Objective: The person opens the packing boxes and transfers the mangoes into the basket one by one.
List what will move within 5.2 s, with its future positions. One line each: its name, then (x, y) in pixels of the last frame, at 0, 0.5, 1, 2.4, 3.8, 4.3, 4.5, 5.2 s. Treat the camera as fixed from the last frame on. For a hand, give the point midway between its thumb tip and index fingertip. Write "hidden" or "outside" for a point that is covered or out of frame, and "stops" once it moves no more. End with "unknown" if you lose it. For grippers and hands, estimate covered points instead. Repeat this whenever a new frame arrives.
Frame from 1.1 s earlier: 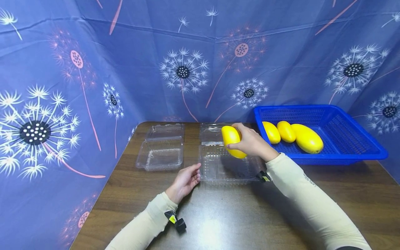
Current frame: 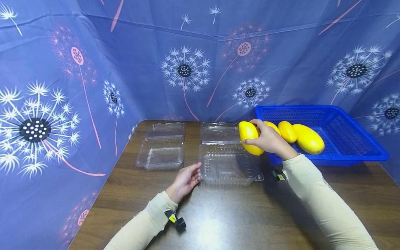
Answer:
yellow mango: (251, 138) (251, 140) (253, 139) (276, 132) (282, 142) (284, 147) stops
right hand: (252, 131) (253, 133) (254, 132) (277, 124) (285, 133) (285, 145) stops

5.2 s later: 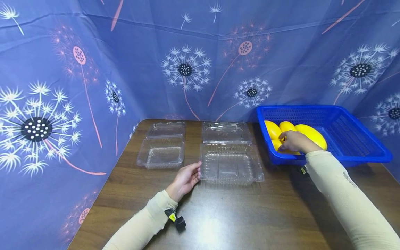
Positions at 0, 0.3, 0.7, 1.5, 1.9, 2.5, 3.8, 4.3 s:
right hand: (285, 145) (284, 139) (284, 132) (276, 142) (269, 149) (262, 161) (262, 171) (263, 170)

